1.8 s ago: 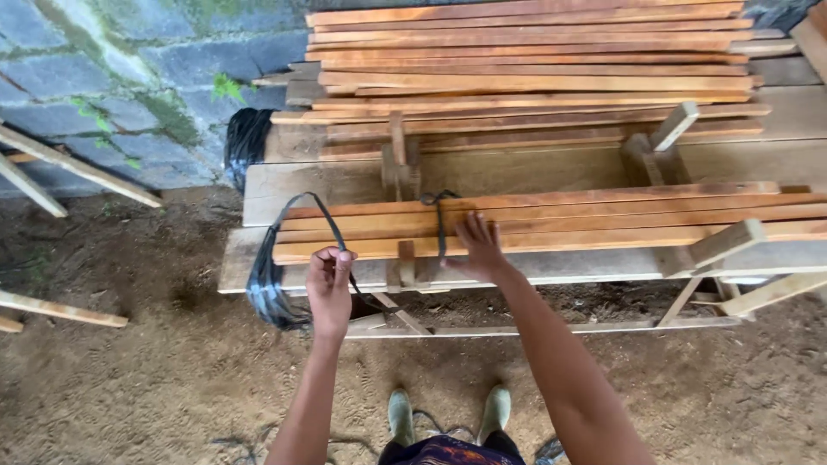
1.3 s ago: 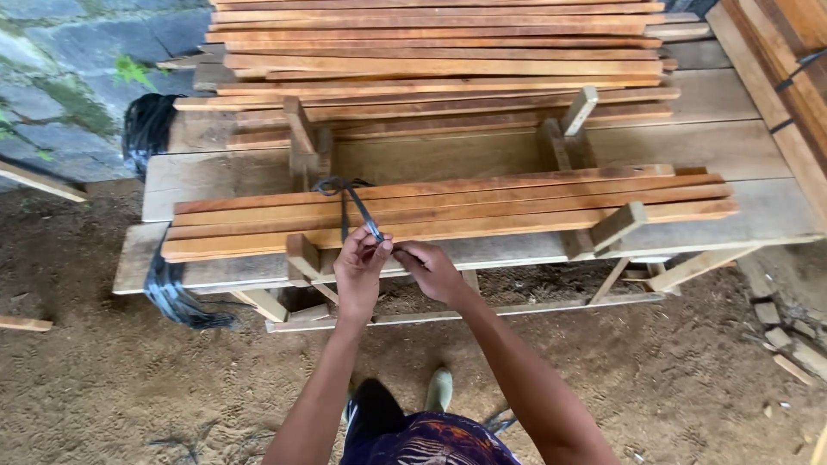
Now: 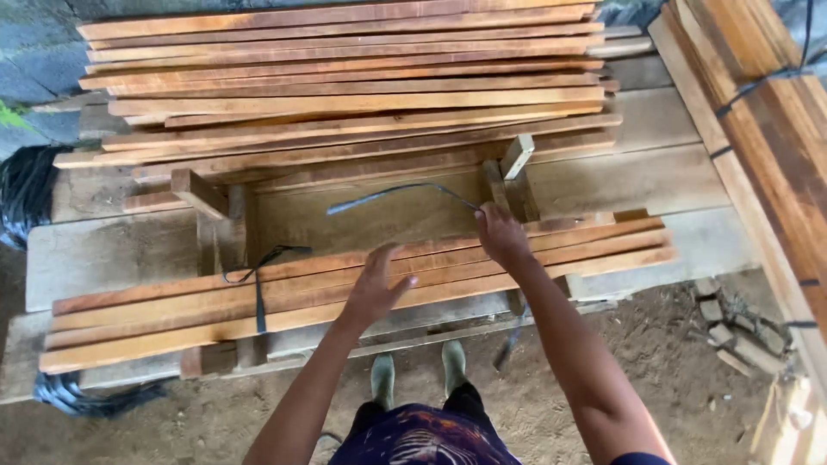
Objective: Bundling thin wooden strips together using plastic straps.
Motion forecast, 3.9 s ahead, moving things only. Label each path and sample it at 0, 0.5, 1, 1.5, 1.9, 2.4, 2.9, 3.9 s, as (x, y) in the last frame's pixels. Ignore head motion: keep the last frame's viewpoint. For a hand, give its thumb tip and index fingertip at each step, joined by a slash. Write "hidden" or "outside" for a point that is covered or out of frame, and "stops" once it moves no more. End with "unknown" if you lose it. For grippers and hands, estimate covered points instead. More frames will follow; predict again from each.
black plastic strap: (478, 209) (466, 207) (467, 215) (463, 215) (474, 232) (469, 235) (511, 256) (505, 275)
left hand: (416, 280)/(402, 246) (449, 308)/(434, 242) (447, 307)/(432, 243) (458, 317)/(466, 302) (462, 315)/(461, 297) (477, 298)/(473, 292) (484, 309)/(500, 296) (494, 322)/(501, 317)
right hand: (476, 215)/(482, 215) (466, 209)/(471, 217) (468, 219)/(472, 227) (464, 221)/(457, 214) (476, 223)/(478, 224) (466, 228)/(470, 231) (490, 235)/(484, 231) (508, 249)/(495, 239)

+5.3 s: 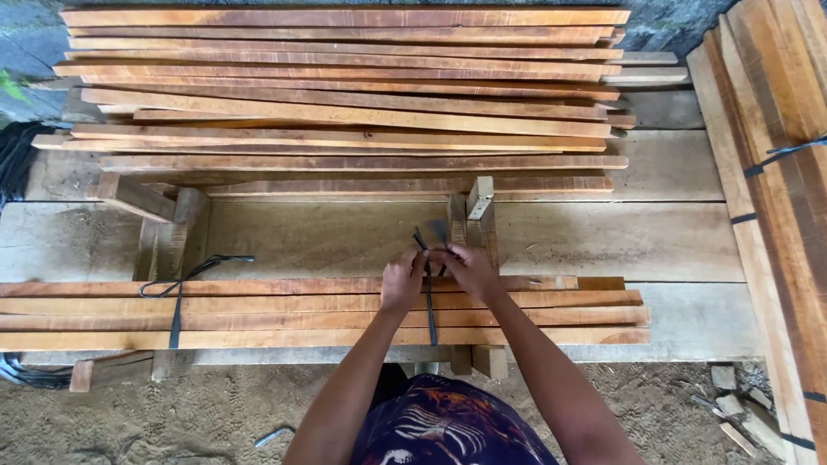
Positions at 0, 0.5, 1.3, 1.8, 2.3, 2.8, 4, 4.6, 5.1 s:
left hand: (426, 249)/(423, 266) (426, 257)/(428, 253) (428, 262)/(427, 260) (441, 266)/(435, 274) (433, 256)/(426, 280) (430, 255)/(429, 285) (427, 257)/(436, 254) (422, 258)/(431, 260) (427, 265)/(434, 286)
right hand: (442, 255)/(433, 247) (455, 238)/(443, 238) (433, 264)/(434, 255) (452, 252)/(448, 246) (443, 258)/(435, 253) (442, 262)/(434, 246) (453, 255)/(451, 250) (450, 238)/(452, 234) (450, 215)/(449, 226)

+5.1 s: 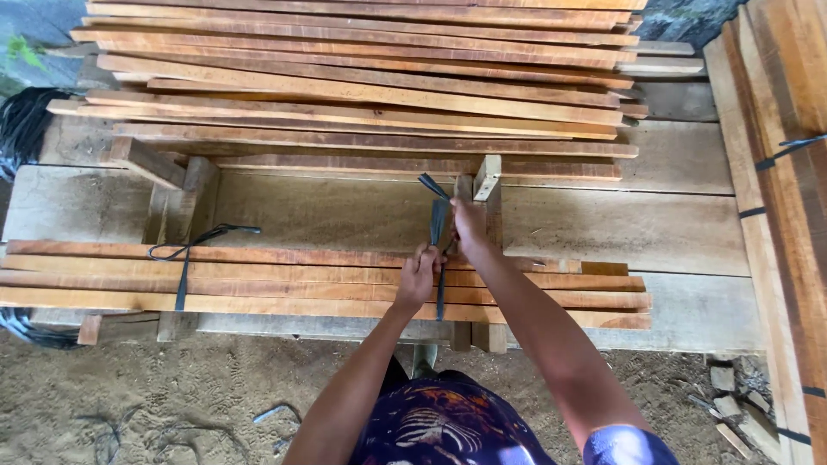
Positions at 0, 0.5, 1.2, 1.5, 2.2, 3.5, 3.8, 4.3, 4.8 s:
black plastic strap: (441, 262) (441, 266) (438, 265) (430, 259) (434, 271) (444, 282) stops
left hand: (431, 248)/(437, 269) (435, 253)/(433, 280) (430, 255)/(426, 275) (422, 240)/(423, 264) (423, 257)/(435, 280) (434, 264)/(440, 290) (431, 263)/(437, 285) stops
right hand: (455, 201)/(454, 212) (439, 202)/(439, 219) (412, 223)/(417, 239) (413, 211)/(420, 225) (416, 217)/(424, 228) (426, 216)/(434, 232) (411, 227)/(423, 238) (417, 225)/(426, 238) (472, 215)/(469, 229)

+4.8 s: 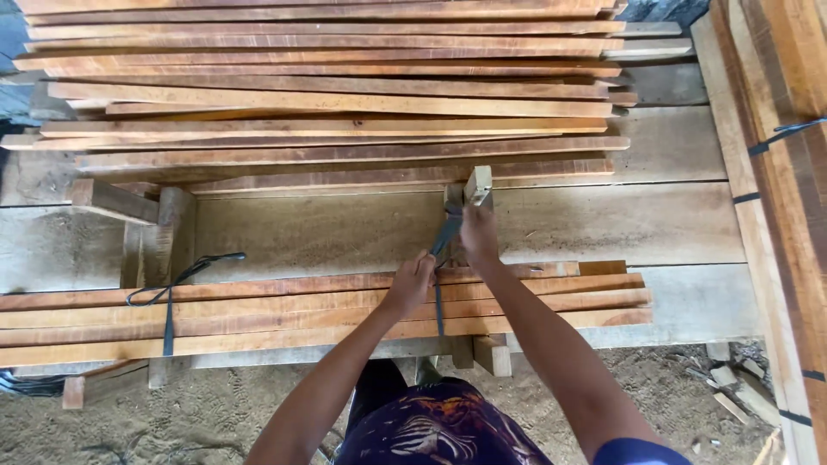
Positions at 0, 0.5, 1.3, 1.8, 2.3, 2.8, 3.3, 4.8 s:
left hand: (430, 251)/(436, 278) (429, 229)/(424, 251) (440, 262)/(431, 268) (435, 253)/(433, 259) (446, 262)/(445, 255) (450, 272)/(440, 266) (449, 263)/(437, 261) (438, 270)/(426, 268)
right hand: (467, 208)/(466, 222) (449, 288)/(438, 266) (451, 294)/(432, 265) (477, 278)/(453, 273) (477, 271)/(460, 270) (433, 235)/(438, 217) (443, 274)/(441, 257) (444, 267)/(444, 268)

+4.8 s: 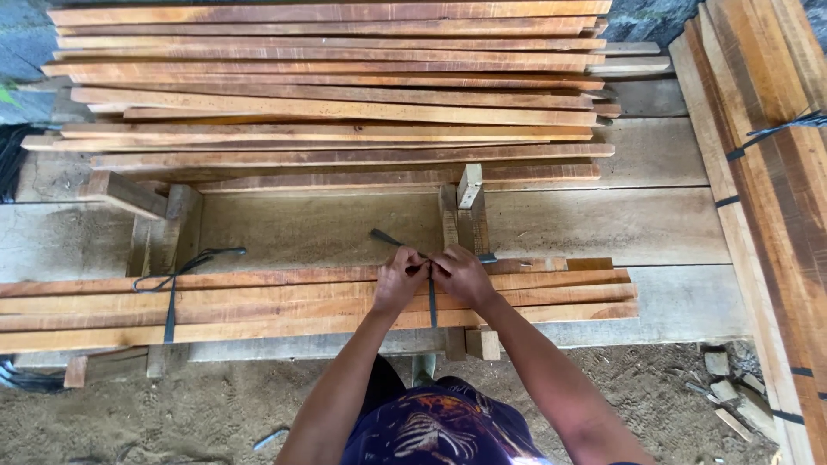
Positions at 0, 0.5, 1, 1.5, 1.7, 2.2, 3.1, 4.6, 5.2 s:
bundle of wooden strips: (308, 301) (308, 301) (308, 301) (308, 301) (308, 301) (308, 301) (308, 301) (308, 301) (291, 312)
black plastic strap: (432, 279) (433, 280) (431, 281) (430, 281) (429, 280) (428, 276) (424, 275) (432, 290) (448, 251)
left hand: (428, 266)/(416, 264) (429, 267)/(409, 264) (423, 267)/(425, 264) (433, 263)/(426, 263) (427, 263)/(422, 263) (424, 267)/(418, 278) (418, 265)/(416, 281) (423, 290)/(421, 300) (262, 296)/(248, 273)
right hand: (432, 261)/(433, 262) (435, 265)/(436, 264) (429, 257)/(433, 266) (432, 253)/(434, 263) (433, 256)/(431, 261) (432, 258)/(431, 252) (431, 251)/(433, 251) (442, 239)/(445, 233) (403, 272)/(407, 253)

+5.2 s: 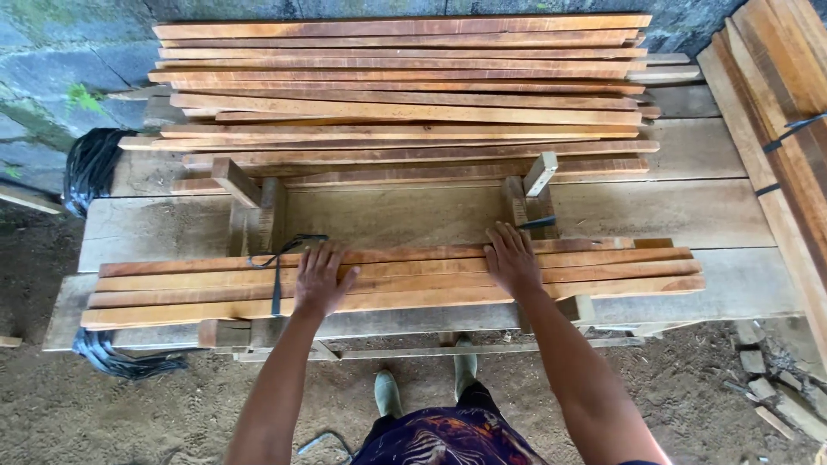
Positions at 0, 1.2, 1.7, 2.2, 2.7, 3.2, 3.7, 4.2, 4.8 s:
bundle of wooden strips: (398, 278) (389, 267) (387, 235) (388, 234) (384, 238) (394, 238) (403, 239) (405, 248) (423, 248)
black plastic strap: (530, 227) (513, 228) (505, 240) (522, 225) (524, 231) (523, 227) (498, 254) (502, 241) (508, 262)
left hand: (359, 270)/(345, 250) (311, 295)/(332, 248) (308, 248)/(317, 218) (352, 247)/(346, 223) (384, 252)/(377, 224) (382, 248)/(374, 226) (419, 248)/(408, 222) (500, 250)/(479, 227) (530, 247)/(528, 222)
right hand: (488, 247)/(489, 231) (503, 284)/(482, 240) (506, 237)/(488, 204) (454, 242)/(461, 215) (419, 251)/(421, 220) (422, 247)/(423, 222) (477, 248)/(469, 217) (612, 248)/(608, 216) (608, 246)/(608, 213)

